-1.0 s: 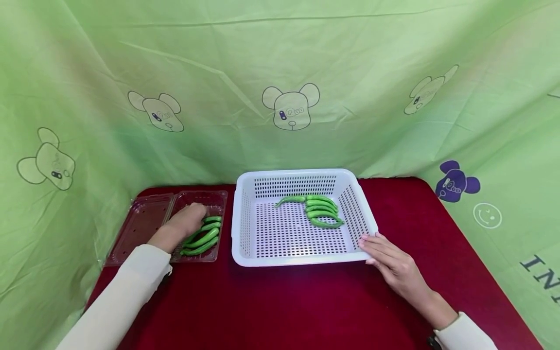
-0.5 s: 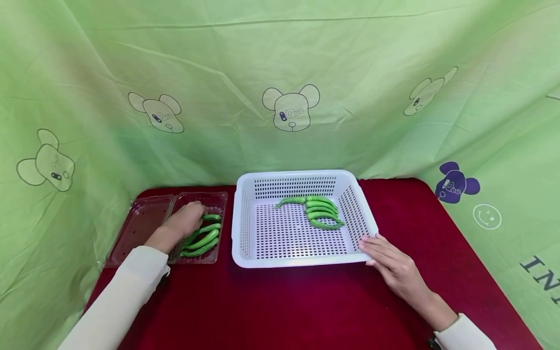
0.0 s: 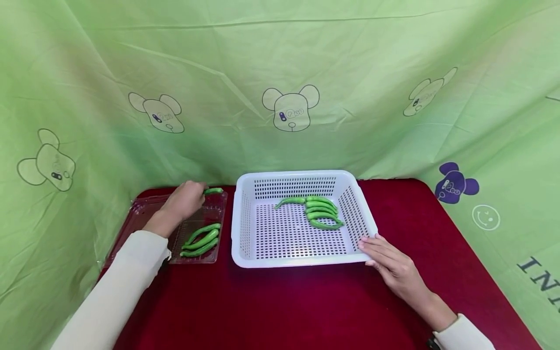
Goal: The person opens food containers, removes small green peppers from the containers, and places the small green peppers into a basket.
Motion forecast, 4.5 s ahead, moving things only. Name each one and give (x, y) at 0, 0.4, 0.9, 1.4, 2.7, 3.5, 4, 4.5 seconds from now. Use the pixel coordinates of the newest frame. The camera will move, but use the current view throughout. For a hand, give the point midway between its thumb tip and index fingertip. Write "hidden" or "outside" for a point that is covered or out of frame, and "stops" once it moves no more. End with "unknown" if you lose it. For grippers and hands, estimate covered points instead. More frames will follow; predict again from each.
small green pepper: (209, 191) (222, 176) (255, 170) (280, 170) (301, 203) (299, 205) (290, 204) (290, 204)
left hand: (207, 195) (222, 178) (250, 173) (275, 173) (299, 205) (297, 204) (281, 173) (216, 184)

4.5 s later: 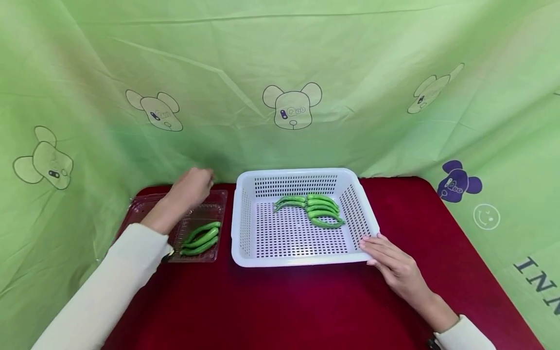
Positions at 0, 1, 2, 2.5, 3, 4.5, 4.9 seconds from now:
curved small green pepper: (201, 228) (209, 226) (207, 205) (239, 176) (291, 178) (300, 207) (299, 208)
left hand: (216, 183) (206, 229) (206, 205) (236, 178) (284, 180) (298, 208) (297, 207)

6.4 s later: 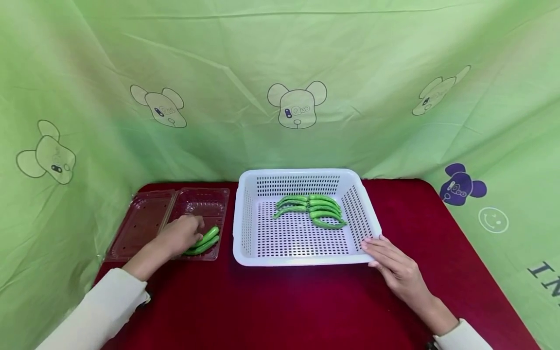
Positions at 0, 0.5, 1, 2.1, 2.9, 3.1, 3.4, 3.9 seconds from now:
plump small green pepper: (205, 238) (206, 236) (204, 232) (270, 184) (306, 209) (305, 214) stops
left hand: (207, 233) (207, 243) (204, 237) (269, 185) (304, 212) (305, 217) stops

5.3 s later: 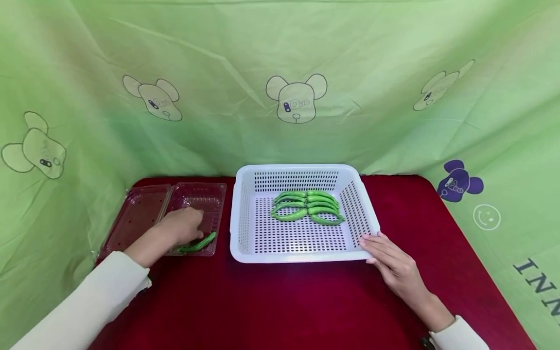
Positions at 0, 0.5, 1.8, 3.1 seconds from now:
slender small green pepper: (199, 246) (204, 242) (225, 195) hidden
left hand: (207, 233) (204, 248) (227, 199) unknown

